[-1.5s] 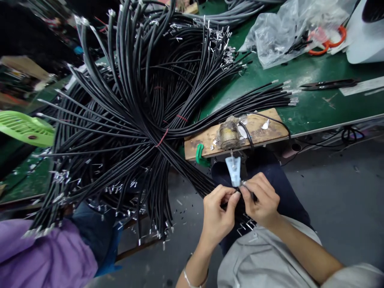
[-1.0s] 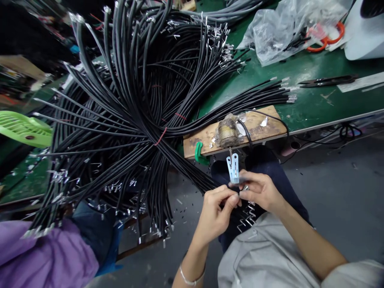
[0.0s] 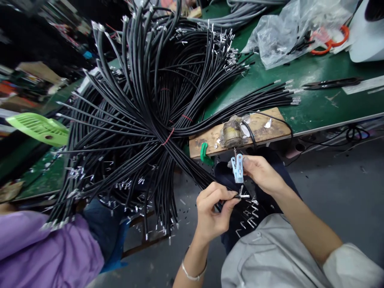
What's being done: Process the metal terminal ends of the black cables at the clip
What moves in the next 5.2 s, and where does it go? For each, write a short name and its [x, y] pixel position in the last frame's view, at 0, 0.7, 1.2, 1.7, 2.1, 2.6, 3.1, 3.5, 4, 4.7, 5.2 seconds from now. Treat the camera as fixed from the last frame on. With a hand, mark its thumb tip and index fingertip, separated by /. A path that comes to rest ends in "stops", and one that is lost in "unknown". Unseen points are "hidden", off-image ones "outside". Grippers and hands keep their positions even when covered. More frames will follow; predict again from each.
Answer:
black cable bundle with red tie: [169, 137] [168, 137] [168, 138] [169, 138] [169, 138] [169, 138] [169, 137] [170, 136] [169, 138] [171, 138] [153, 127]
left hand: [236, 198]/[236, 200] [237, 203]/[240, 206] [235, 199]/[238, 202] [236, 198]/[239, 199] [233, 195]/[239, 207] [239, 201]/[238, 212] [233, 196]/[234, 201] [237, 189]/[238, 196] [221, 181]/[226, 182] [284, 105]/[271, 92] unknown
right hand: [242, 158]/[236, 171] [246, 196]/[237, 192] [249, 208]/[236, 208] [244, 193]/[243, 200] [249, 178]/[246, 182] [245, 199]/[246, 213] [240, 158]/[231, 170] [243, 157]/[230, 167] [232, 214]/[223, 177] [216, 235]/[208, 206] [169, 241]/[174, 217]

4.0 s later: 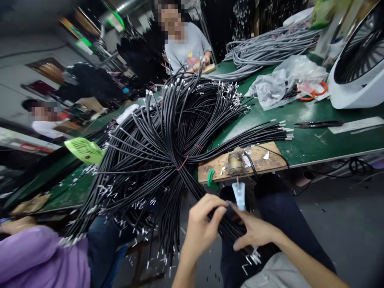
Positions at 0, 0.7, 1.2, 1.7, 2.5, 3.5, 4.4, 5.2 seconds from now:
black cable bundle with red tie: [182, 164] [183, 165] [170, 156] [125, 101] [167, 125] stops
black cable bundle with red tie: [198, 148] hidden hidden hidden [195, 162] [187, 167] stops
left hand: [224, 208]/[228, 209] [279, 139]/[268, 128] unknown
right hand: [234, 246]/[227, 203] [218, 270]/[210, 235] [174, 266]/[179, 242] [197, 142]/[198, 134] [234, 139]/[240, 130] [243, 219]/[240, 220] [243, 213]/[246, 220] [239, 219]/[246, 210]

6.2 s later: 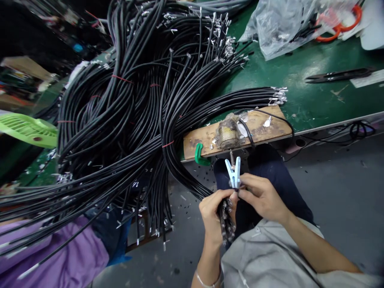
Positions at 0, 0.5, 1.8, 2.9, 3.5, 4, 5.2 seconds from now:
left hand: [236, 194]/[237, 200] [242, 202]/[239, 205] [238, 212]/[236, 212] [242, 206]/[245, 206] [237, 197]/[237, 197] [236, 200]/[239, 209] [235, 195]/[240, 205]
right hand: [241, 188]/[237, 188] [238, 185]/[246, 195] [252, 184]/[254, 191] [241, 186]/[255, 198] [242, 188]/[241, 192] [243, 196]/[245, 183] [241, 191]/[239, 193]

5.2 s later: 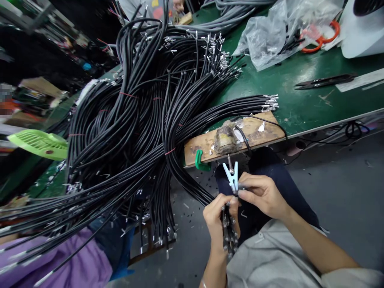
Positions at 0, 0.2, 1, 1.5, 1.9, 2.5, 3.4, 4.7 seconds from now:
left hand: [234, 199]/[239, 209] [237, 201]/[241, 207] [236, 196]/[240, 207] [241, 209]/[238, 211] [236, 194]/[237, 199] [241, 203]/[244, 206] [237, 217]/[238, 203] [238, 200]/[243, 202]
right hand: [239, 193]/[238, 196] [247, 193]/[241, 194] [243, 195]/[243, 203] [237, 169]/[243, 181] [232, 162]/[224, 175] [249, 198]/[247, 196] [240, 202]/[246, 210] [241, 160]/[230, 176]

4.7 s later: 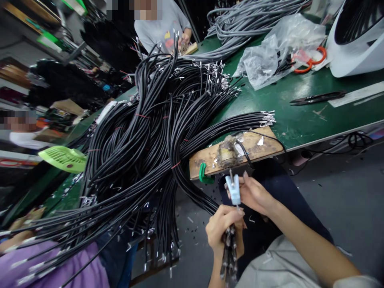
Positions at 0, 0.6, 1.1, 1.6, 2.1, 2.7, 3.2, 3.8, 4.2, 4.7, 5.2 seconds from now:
left hand: [240, 214]/[245, 216] [247, 227]/[246, 222] [246, 226]/[251, 225] [243, 216]/[243, 215] [240, 217]/[242, 224] [245, 211]/[246, 215] [241, 214]/[246, 228] [237, 212]/[241, 221] [245, 210]/[246, 214] [238, 211]/[242, 221] [246, 222]/[244, 226]
right hand: [242, 173]/[232, 189] [246, 222]/[242, 224] [242, 204]/[257, 219] [243, 204]/[247, 210] [243, 205]/[243, 208] [253, 203]/[251, 197] [248, 201]/[246, 195] [249, 218]/[251, 214] [249, 199]/[249, 191] [245, 207]/[239, 208] [239, 207]/[249, 217]

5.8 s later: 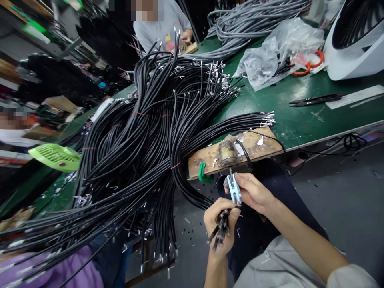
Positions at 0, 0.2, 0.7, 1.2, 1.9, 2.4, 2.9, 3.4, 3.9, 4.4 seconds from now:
left hand: [238, 208]/[239, 211] [237, 209]/[239, 212] [243, 223]/[246, 227] [240, 217]/[240, 221] [238, 214]/[239, 234] [248, 226]/[246, 227] [240, 219]/[236, 222] [239, 211]/[239, 213] [246, 218]/[244, 219] [240, 217]/[241, 216]
right hand: [234, 175]/[230, 188] [239, 173]/[231, 190] [247, 222]/[245, 214] [244, 206]/[247, 217] [241, 216]/[242, 217] [244, 217]/[245, 218] [229, 178]/[236, 190] [243, 171]/[238, 188] [243, 227]/[240, 218] [245, 206]/[247, 216]

